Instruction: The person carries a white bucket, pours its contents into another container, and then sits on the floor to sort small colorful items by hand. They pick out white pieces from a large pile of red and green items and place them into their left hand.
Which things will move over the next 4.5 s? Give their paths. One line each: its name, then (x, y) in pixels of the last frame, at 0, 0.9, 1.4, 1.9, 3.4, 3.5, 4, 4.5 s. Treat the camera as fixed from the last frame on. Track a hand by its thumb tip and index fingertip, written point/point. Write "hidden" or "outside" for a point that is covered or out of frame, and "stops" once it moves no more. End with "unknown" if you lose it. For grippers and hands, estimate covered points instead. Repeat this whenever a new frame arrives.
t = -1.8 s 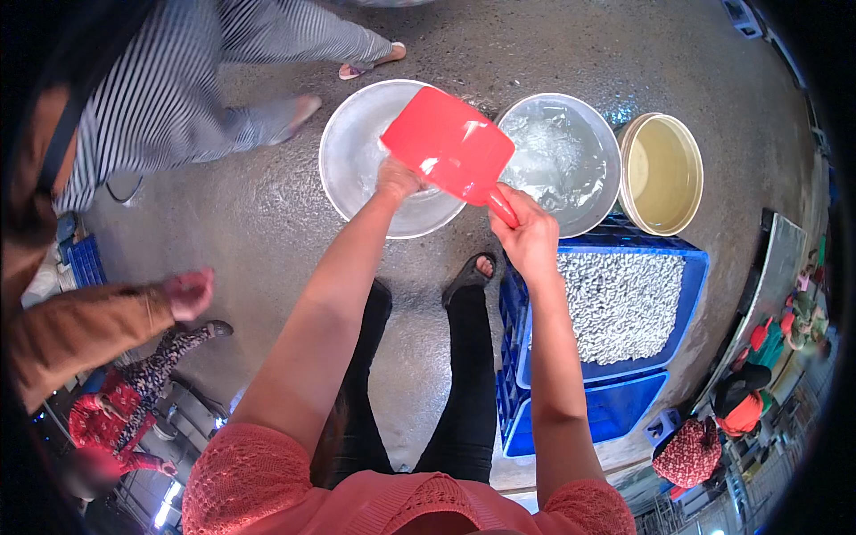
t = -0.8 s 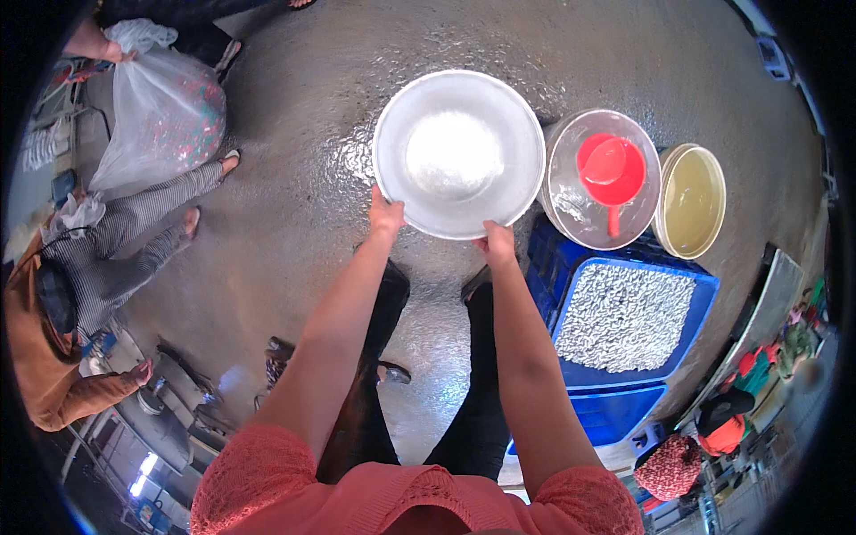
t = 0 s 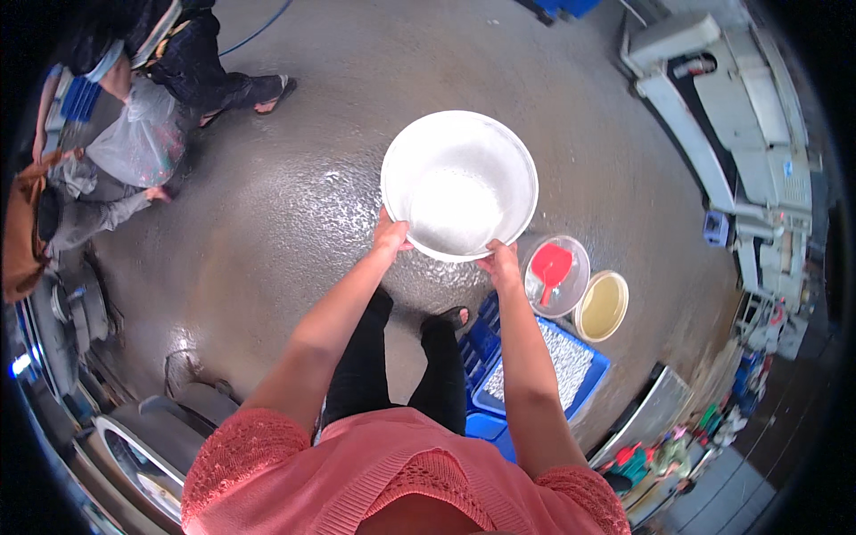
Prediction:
white plastic bucket: (459, 186) (440, 100) (344, 4) outside hidden hidden hidden hidden
left hand: (407, 224)/(392, 203) (193, 298)/(198, 297) (222, 259)/(228, 264) (115, 134)/(121, 139) unknown
right hand: (490, 244)/(499, 237) (482, 103)/(481, 113) outside/(375, 5) outside unknown

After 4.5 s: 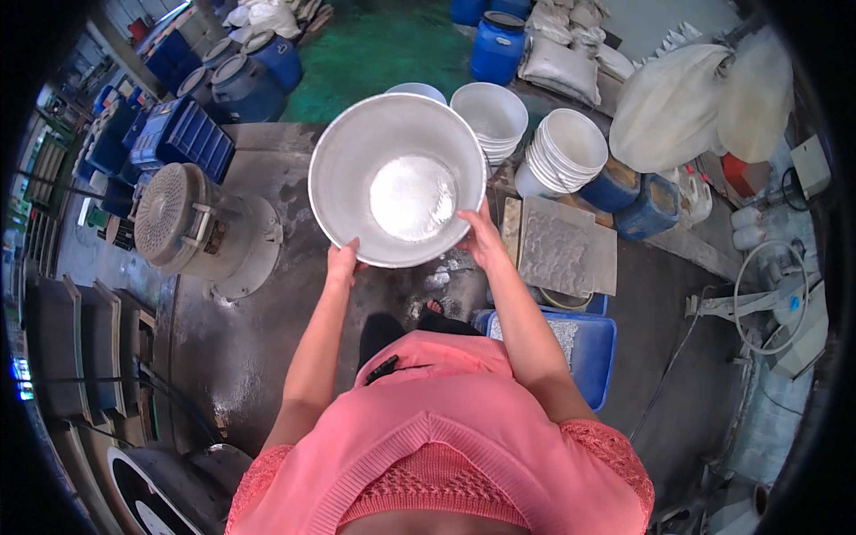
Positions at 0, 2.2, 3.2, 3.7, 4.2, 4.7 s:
white plastic bucket: (397, 181) (434, 111) stops
pale blue perforated bucket: (416, 91) (409, 140) (435, 53) (447, 52) (437, 53) (461, 57)
left hand: (357, 237)/(355, 234) (377, 128)/(370, 130) (383, 4)/(380, 2) outside outside outside/(418, 7)
right hand: (460, 214)/(480, 193) (466, 97)/(474, 91) (401, 61)/(406, 60) (485, 13)/(483, 16) (481, 81)/(471, 81) (518, 51)/(501, 57)

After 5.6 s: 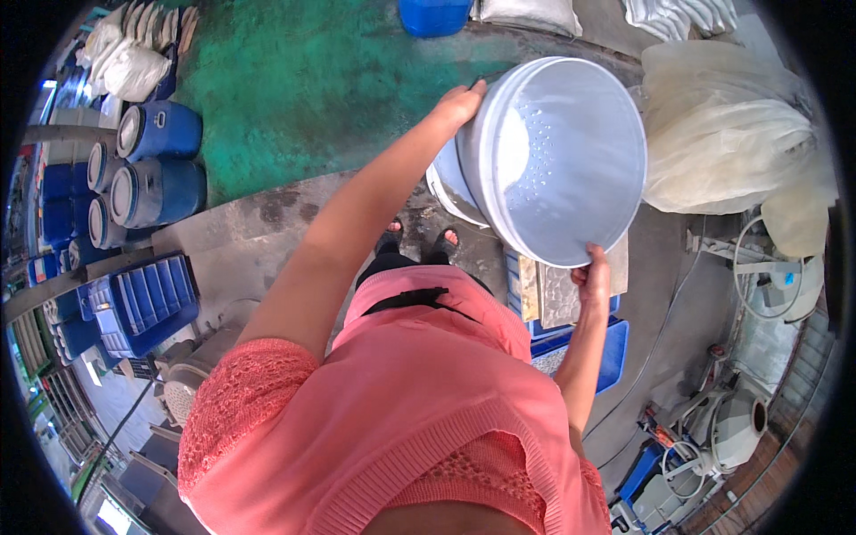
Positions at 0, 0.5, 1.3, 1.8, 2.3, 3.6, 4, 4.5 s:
pale blue perforated bucket: (548, 160) (507, 164) (504, 175) (504, 175) (504, 175) hidden hidden hidden
left hand: (478, 78)/(466, 83) (471, 102)/(465, 90) (381, 155)/(373, 159) (473, 361)/(472, 358) (465, 374)/(461, 367) (564, 467)/(563, 467) outside (543, 522)/(544, 518)
right hand: (591, 242)/(586, 252) (538, 223)/(535, 237) (458, 405)/(458, 397) (390, 458)/(390, 453) (417, 475)/(416, 473) outside outside outside

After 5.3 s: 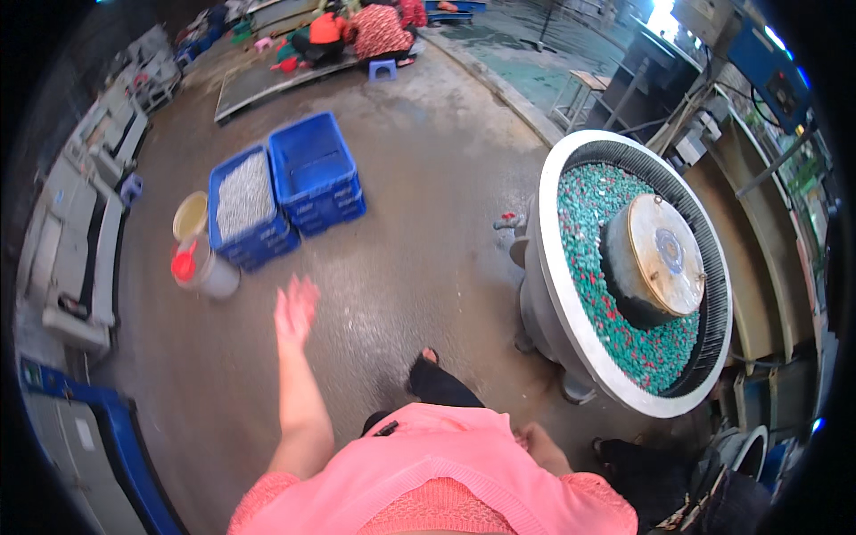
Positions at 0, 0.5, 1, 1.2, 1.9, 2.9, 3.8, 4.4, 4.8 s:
left hand: (287, 298)/(302, 289) (333, 281)/(332, 289) (370, 44)/(381, 45) (381, 107)/(378, 119) (429, 28)/(429, 31) (424, 36)/(423, 38) (426, 26)/(426, 29) (410, 20)/(409, 21) (409, 20)/(406, 21)
right hand: (513, 424)/(511, 429) (453, 156)/(447, 159) (511, 211)/(508, 213) (506, 149)/(504, 152) (496, 82)/(496, 86) (459, 24)/(458, 25) (418, 6)/(417, 8) (417, 19)/(416, 21) (387, 40)/(385, 40)

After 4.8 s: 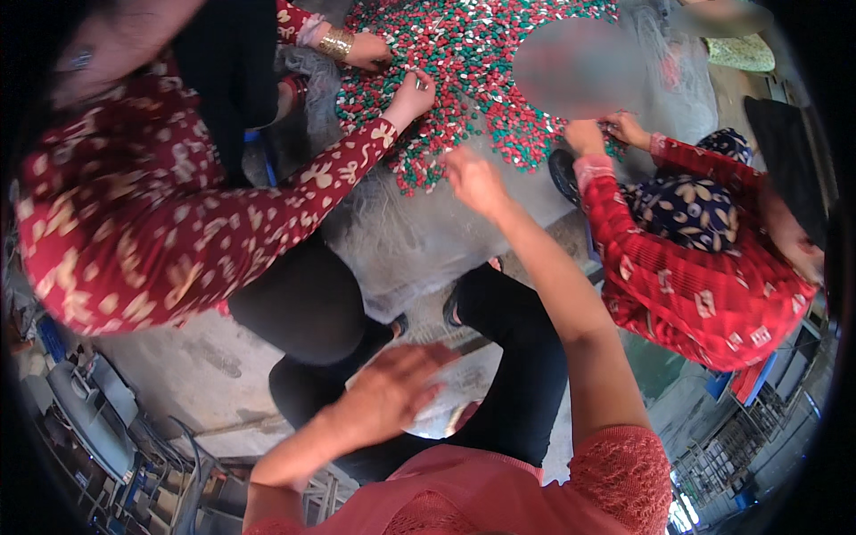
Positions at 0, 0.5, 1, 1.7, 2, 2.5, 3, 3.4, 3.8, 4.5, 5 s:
bunch of small silvery-white metal pieces: hidden hidden (463, 124) (473, 84) (450, 81) (489, 103) (480, 104) (449, 111) (458, 119) (498, 121) (479, 83)
left hand: (432, 385)/(451, 356) (429, 336)/(436, 318) (414, 337)/(414, 314) (410, 333)/(409, 310) (408, 339)/(408, 315) (408, 337)/(408, 313) stops
right hand: (456, 171)/(450, 159) (468, 99)/(475, 75) (472, 119)/(473, 109) (466, 75)/(471, 77) (447, 81)/(450, 77) (491, 88)/(482, 86) (470, 110)/(474, 105) (443, 100)/(438, 97) (450, 113)/(445, 112) (500, 102)/(489, 101) (503, 101)/(488, 85)

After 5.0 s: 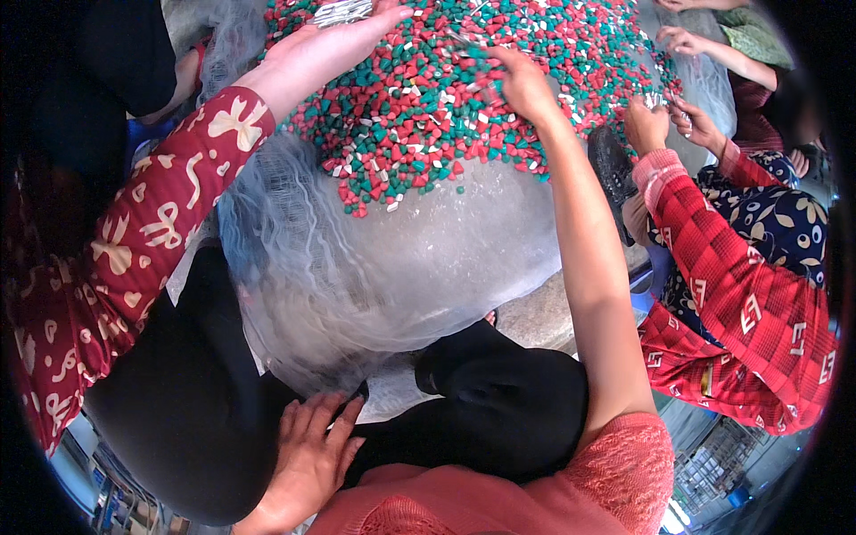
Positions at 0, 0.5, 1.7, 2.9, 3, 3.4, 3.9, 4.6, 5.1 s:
bunch of small silvery-white metal pieces: (471, 48) (422, 30) (408, 49) (480, 123) (493, 122) (456, 139) (480, 125) (468, 108) (460, 119)
right hand: (506, 74)/(484, 50) (438, 30)/(443, 22) (404, 59)/(407, 51) (476, 110)/(471, 112) (485, 100)/(476, 108) (449, 139)/(440, 129) (463, 121)/(457, 127) (452, 111)/(452, 130) (442, 131)/(447, 129)

